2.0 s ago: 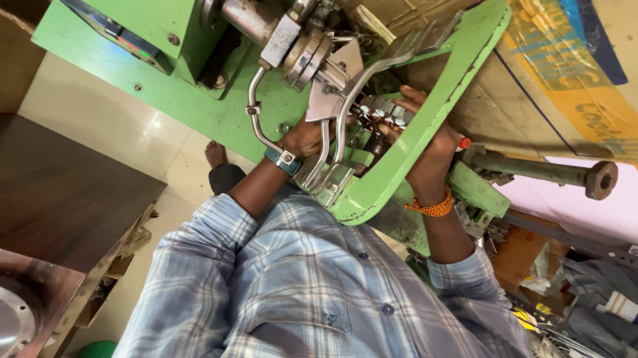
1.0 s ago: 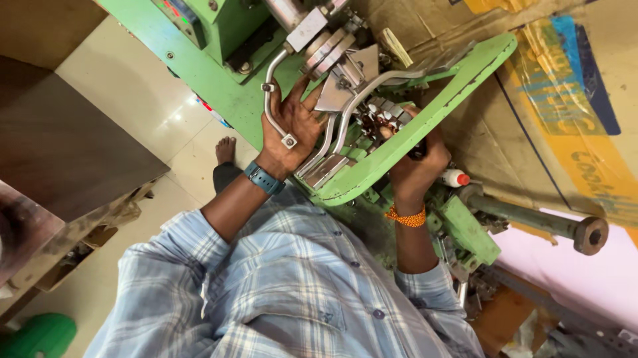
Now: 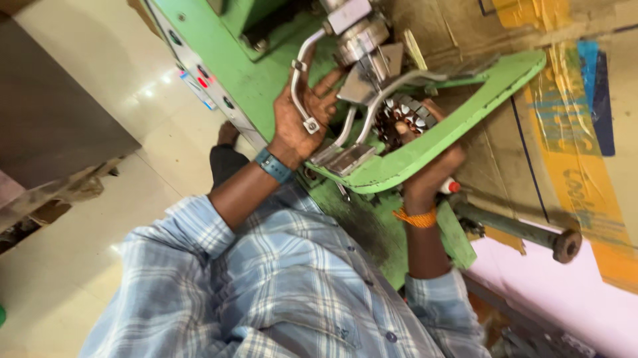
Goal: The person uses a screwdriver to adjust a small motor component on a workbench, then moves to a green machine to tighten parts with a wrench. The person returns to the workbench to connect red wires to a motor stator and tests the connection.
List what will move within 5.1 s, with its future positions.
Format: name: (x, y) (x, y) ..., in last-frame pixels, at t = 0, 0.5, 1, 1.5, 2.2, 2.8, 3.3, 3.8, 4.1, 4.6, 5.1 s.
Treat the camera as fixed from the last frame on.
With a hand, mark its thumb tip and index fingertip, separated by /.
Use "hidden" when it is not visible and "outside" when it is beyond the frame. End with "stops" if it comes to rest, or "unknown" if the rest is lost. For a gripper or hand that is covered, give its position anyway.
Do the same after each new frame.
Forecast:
copper-wound motor stator: (403, 121) (406, 125) (401, 120) (387, 133) (387, 133) (402, 151) (396, 150) (397, 142) (395, 139) (393, 135) (394, 128)
left hand: (293, 68)/(313, 48) (292, 77)/(308, 55) (279, 70)/(314, 52) (339, 117)/(346, 95) (346, 114)/(344, 109) (365, 143)/(370, 103) (350, 151)/(368, 145) (350, 136)/(356, 131) (351, 138)/(355, 135) (298, 78)/(329, 89) (283, 77)/(328, 84)
right hand: (396, 126)/(426, 108) (396, 127)/(423, 109) (396, 121)/(425, 105) (455, 305)/(456, 306) (451, 198)/(458, 175) (393, 149)/(413, 136) (389, 155)/(413, 137) (390, 146)/(412, 125) (388, 146)/(410, 125) (383, 136)/(406, 116) (383, 131)/(405, 112)

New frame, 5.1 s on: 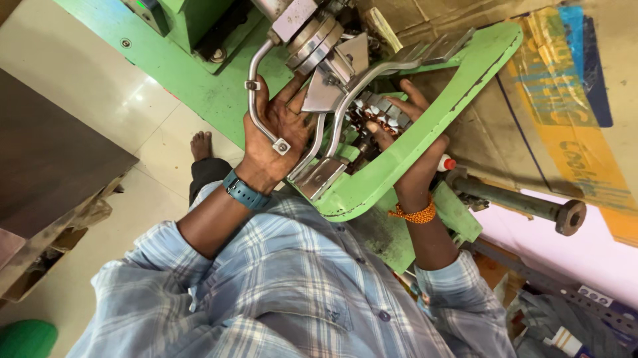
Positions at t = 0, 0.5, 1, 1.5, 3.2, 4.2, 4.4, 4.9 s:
copper-wound motor stator: (380, 115) (370, 128) stops
silver offset ring wrench: (332, 186) (332, 186) (332, 186) (332, 186) (332, 186) (303, 205) (285, 210) (275, 208)
steel clamp lever handle: (457, 296) (457, 296) (425, 276) (407, 269) (398, 276) stops
left hand: (256, 79)/(306, 74) (253, 74)/(284, 48) (253, 76)/(287, 73) (197, 242)/(219, 250) (237, 170)/(237, 164) (269, 179)/(279, 159) (268, 169)/(278, 153) (258, 161)/(267, 160)
right hand: (368, 123)/(389, 98) (468, 195)/(479, 177) (430, 290)/(408, 292) (415, 287)/(400, 287) (429, 149)/(421, 146) (308, 232)/(310, 208) (283, 235)/(293, 213) (261, 230)/(277, 215)

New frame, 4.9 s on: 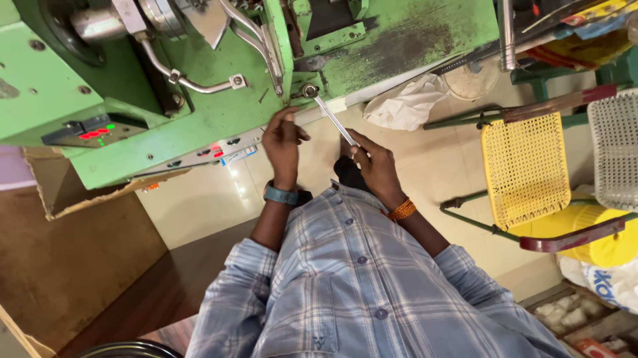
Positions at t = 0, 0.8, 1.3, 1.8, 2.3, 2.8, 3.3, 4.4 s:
silver offset ring wrench: (337, 123) (347, 102) (355, 63) (416, 28) outside outside outside outside
left hand: (291, 115)/(296, 108) (290, 106)/(267, 87) (260, 128)/(264, 130) (283, 143)/(274, 141) (275, 145)/(260, 129) (278, 150)/(267, 140) (285, 120)/(275, 104) (300, 110)/(290, 105)
right hand: (354, 149)/(351, 128) (387, 114)/(353, 94) (383, 22)/(383, 19) (449, 8)/(448, 12) outside outside outside outside

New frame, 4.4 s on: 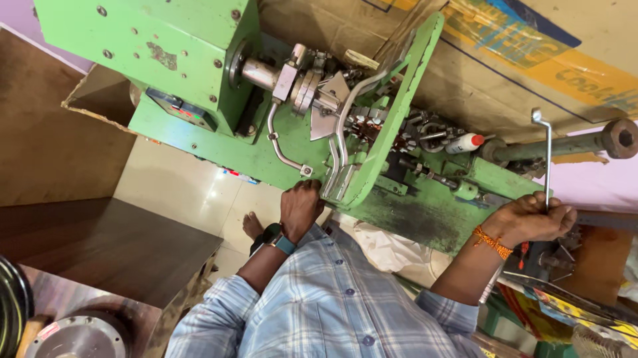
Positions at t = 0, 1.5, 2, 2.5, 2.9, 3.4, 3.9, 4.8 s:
silver offset ring wrench: (548, 164) (458, 231) (446, 225) (376, 222) (371, 202) (369, 200) (357, 221) (375, 192)
left hand: (319, 200)/(315, 191) (331, 191)/(328, 179) (332, 190)/(329, 179) (322, 193)/(320, 171) (322, 192)/(317, 170) (320, 189)/(308, 172) (274, 205)/(280, 193) (300, 189)/(306, 190)
right hand: (567, 210)/(566, 210) (494, 255)/(492, 258) (464, 250)/(461, 251) (394, 240)/(393, 250) (390, 205)/(386, 202) (383, 204)/(380, 201) (365, 240)/(361, 243) (367, 196)/(351, 197)

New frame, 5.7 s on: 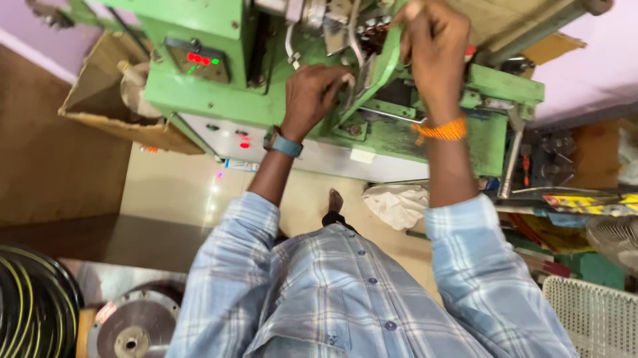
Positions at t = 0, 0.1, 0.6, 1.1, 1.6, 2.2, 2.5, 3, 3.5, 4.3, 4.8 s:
left hand: (343, 80)/(348, 72) (354, 65)/(354, 61) (357, 68)/(357, 63) (354, 70)/(355, 71) outside (330, 96)/(326, 82) (321, 103)/(326, 85) (312, 101)/(320, 69) (256, 81)/(264, 91) (243, 141)/(227, 143) (306, 258)/(308, 261)
right hand: (418, 21)/(405, 38) (434, 5)/(421, 18) (367, 50)/(370, 46) (373, 52)/(373, 43) (421, 10)/(414, 17) (407, 78)/(406, 81) (353, 111)/(351, 112) (376, 83)/(375, 89) (371, 75)/(372, 75) (359, 75)/(359, 77) (352, 64)/(350, 64)

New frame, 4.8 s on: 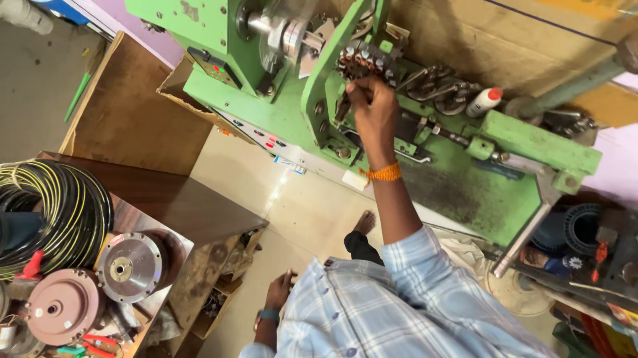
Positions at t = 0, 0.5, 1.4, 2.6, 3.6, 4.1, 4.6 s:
small steel scissors: hidden hidden outside hidden (174, 330) (126, 353) outside
left hand: (295, 263)/(300, 268) (261, 357)/(265, 351) outside outside outside outside outside
right hand: (349, 88)/(351, 89) (304, 167)/(309, 162) outside outside (181, 290)/(168, 296) (150, 345)/(148, 336) outside

